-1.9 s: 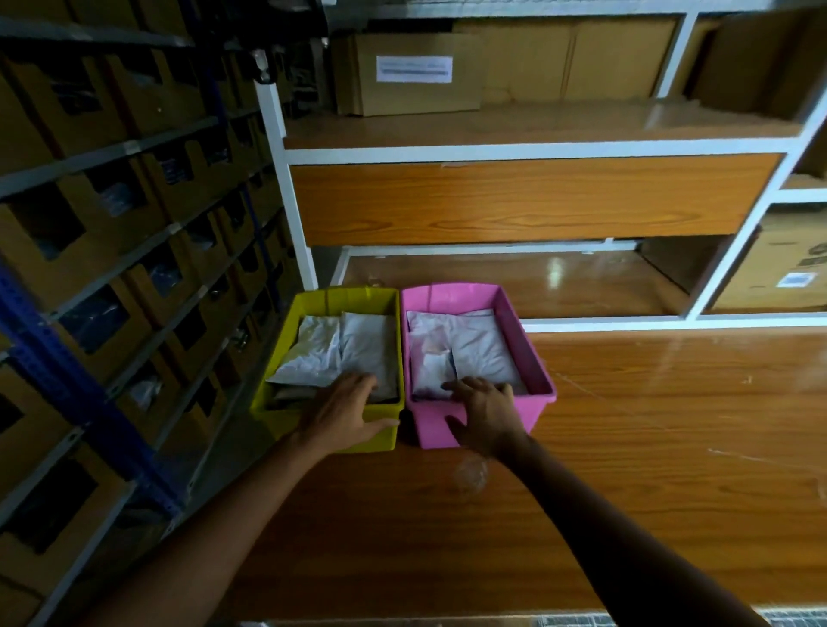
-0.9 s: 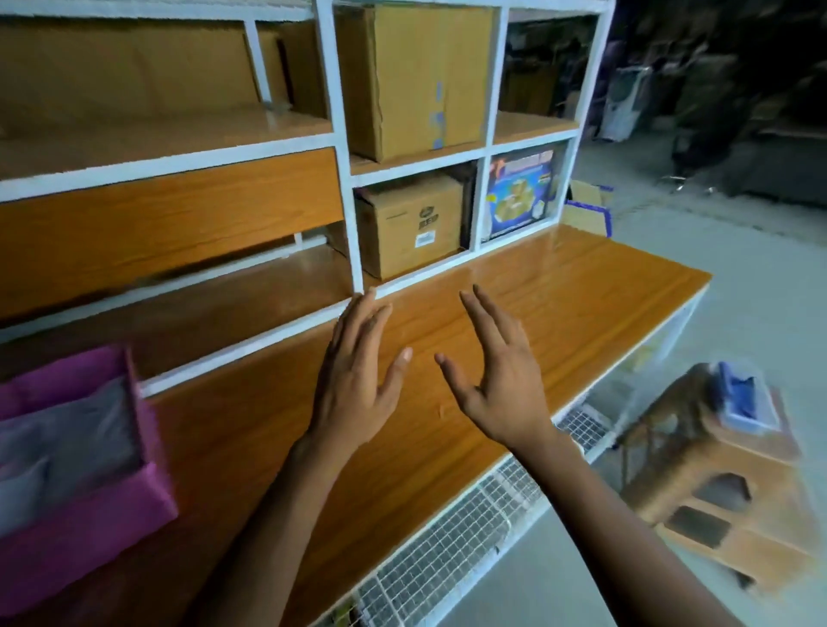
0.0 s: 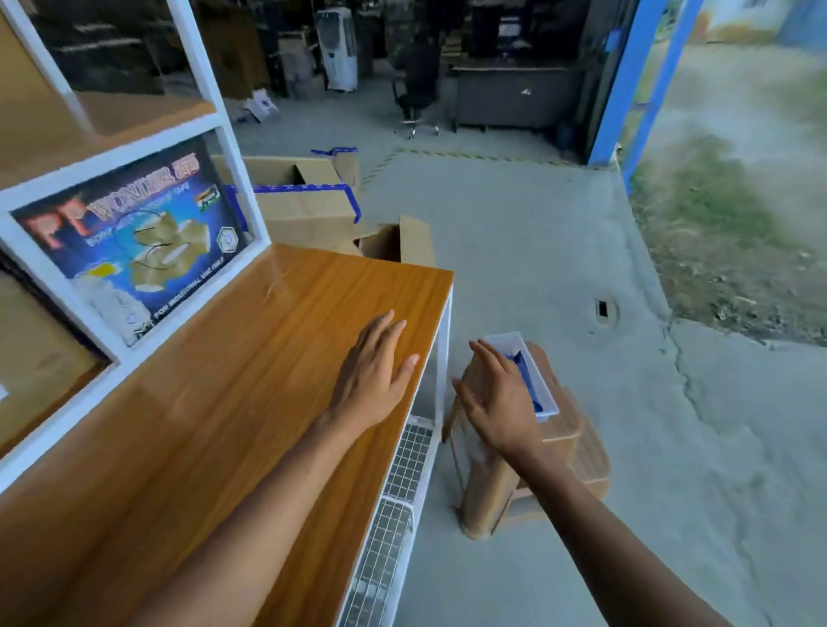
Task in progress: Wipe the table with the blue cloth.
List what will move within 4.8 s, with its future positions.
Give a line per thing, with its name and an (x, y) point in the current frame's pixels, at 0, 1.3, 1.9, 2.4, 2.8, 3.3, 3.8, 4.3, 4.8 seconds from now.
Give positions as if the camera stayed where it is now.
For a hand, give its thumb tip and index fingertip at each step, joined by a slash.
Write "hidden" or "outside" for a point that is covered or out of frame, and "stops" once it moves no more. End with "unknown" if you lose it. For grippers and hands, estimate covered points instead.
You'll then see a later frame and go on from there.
blue cloth: (525, 380) (511, 366) (518, 355) (428, 239) (408, 279) (394, 273) (340, 265) (286, 253) (295, 255)
left hand: (414, 354)/(401, 322) (456, 281)/(448, 267) (453, 279)/(446, 268) (383, 284)/(374, 276) (363, 283)/(353, 277) (331, 279)/(317, 272) (281, 280)/(256, 282) (269, 283)/(245, 287) (220, 320)/(192, 320)
right hand: (456, 375)/(473, 341) (511, 384)/(508, 386) (522, 363)/(522, 361) (434, 271)/(436, 272) (388, 279)/(398, 262) (372, 269)/(390, 255) (321, 272)/(326, 253) (266, 257)/(276, 239) (275, 257)/(281, 246)

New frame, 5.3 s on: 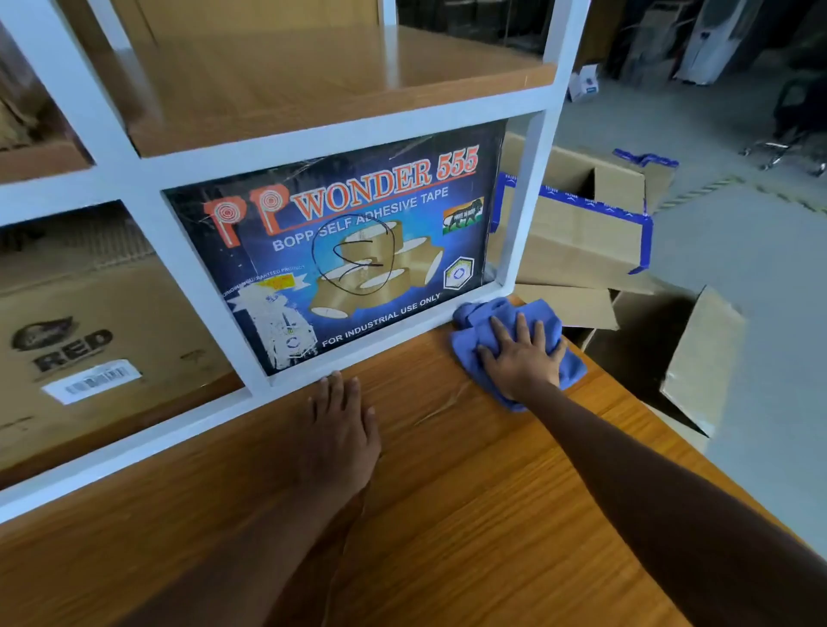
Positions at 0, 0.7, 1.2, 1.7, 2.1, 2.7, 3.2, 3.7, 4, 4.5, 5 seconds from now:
blue cloth: (513, 352) (432, 461) (513, 604) outside outside (446, 541) (346, 413) (317, 463) (388, 491) outside outside
left hand: (370, 404)/(352, 375) (362, 473)/(361, 422) (372, 603)/(357, 516) outside/(376, 594) outside/(352, 586) (279, 495)/(272, 443) (244, 468)/(234, 430) (157, 564)/(164, 500) outside/(116, 568) outside outside
right hand: (483, 344)/(499, 317) (391, 478)/(412, 421) (474, 623)/(490, 533) outside outside (385, 532)/(442, 475) (290, 406)/(350, 370) (259, 472)/(300, 413) (335, 487)/(382, 432) outside outside

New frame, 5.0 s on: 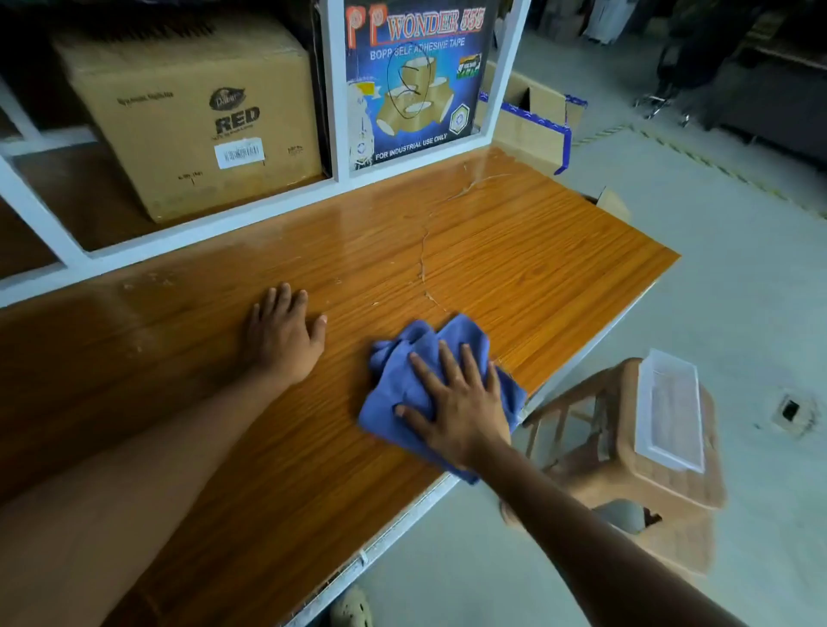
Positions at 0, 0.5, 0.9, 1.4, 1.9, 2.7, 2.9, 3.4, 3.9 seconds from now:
blue cloth: (437, 393) (405, 387) (347, 329) (331, 244) (271, 255) (173, 284) (133, 309) (166, 328) (241, 407)
left hand: (322, 313)/(301, 287) (289, 354)/(280, 319) (223, 301)/(209, 274) (192, 276)/(161, 260) (167, 287)/(153, 267) (6, 346)/(2, 317) outside outside (5, 493)/outside
right hand: (398, 405)/(414, 352) (367, 402)/(382, 348) (308, 340)/(327, 294) (297, 239)/(321, 215) (243, 264)/(247, 231) (123, 279)/(168, 248) (96, 320)/(109, 280) (126, 339)/(149, 297) (189, 411)/(234, 363)

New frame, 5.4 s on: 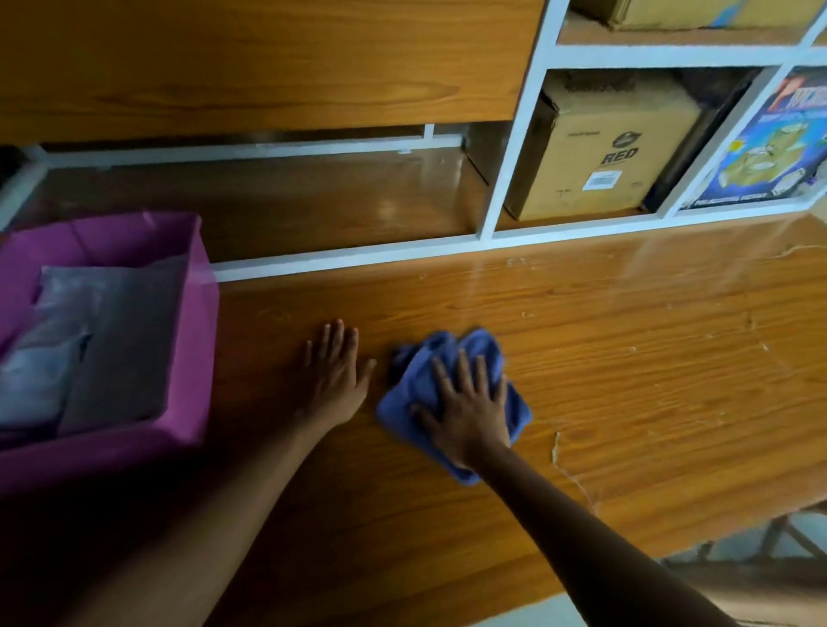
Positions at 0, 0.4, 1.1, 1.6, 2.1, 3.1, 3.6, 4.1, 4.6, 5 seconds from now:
blue cloth: (452, 401) (470, 303) (340, 311) (294, 345) (340, 452) (194, 572) outside outside outside outside
left hand: (371, 355)/(351, 323) (355, 322)/(328, 300) (310, 387)/(293, 361) (271, 457)/(276, 420) (231, 542)/(238, 485) outside/(53, 560) outside outside outside outside
right hand: (416, 402)/(440, 355) (438, 290)/(469, 274) (311, 313)/(321, 279) (264, 363)/(272, 325) (292, 447)/(333, 403) (134, 575)/(204, 498) outside/(20, 556) outside outside outside

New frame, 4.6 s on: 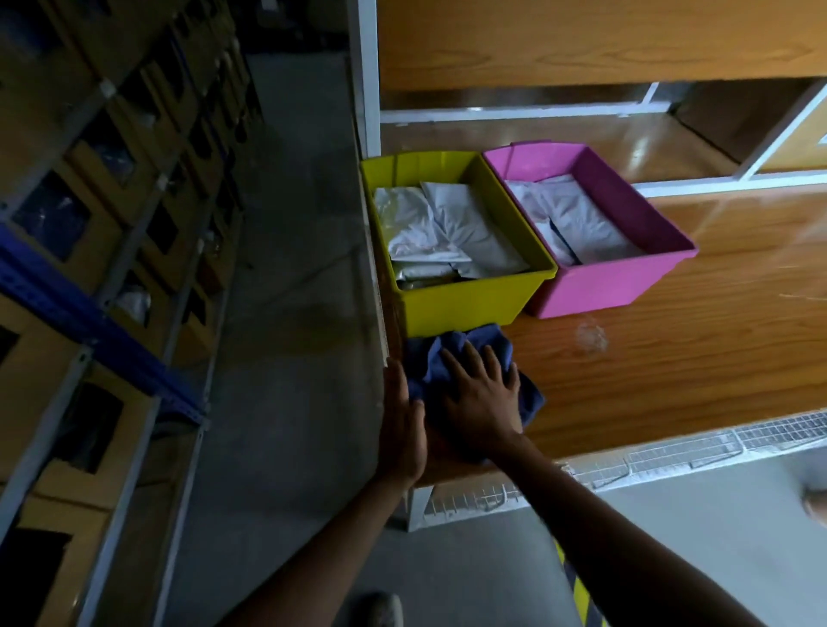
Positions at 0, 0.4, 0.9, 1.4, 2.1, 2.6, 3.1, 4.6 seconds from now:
blue cloth: (470, 384) (455, 421) (532, 385) (662, 370) (710, 311) (726, 271) outside outside
left hand: (416, 394)/(393, 359) (400, 385)/(388, 367) (492, 393)/(469, 354) (618, 374)/(603, 343) (668, 337)/(652, 310) (704, 311)/(683, 291) outside outside
right hand: (440, 389)/(446, 348) (415, 445)/(417, 396) (509, 391)/(510, 352) (627, 370)/(636, 336) (681, 303)/(687, 279) (707, 261)/(713, 245) outside outside

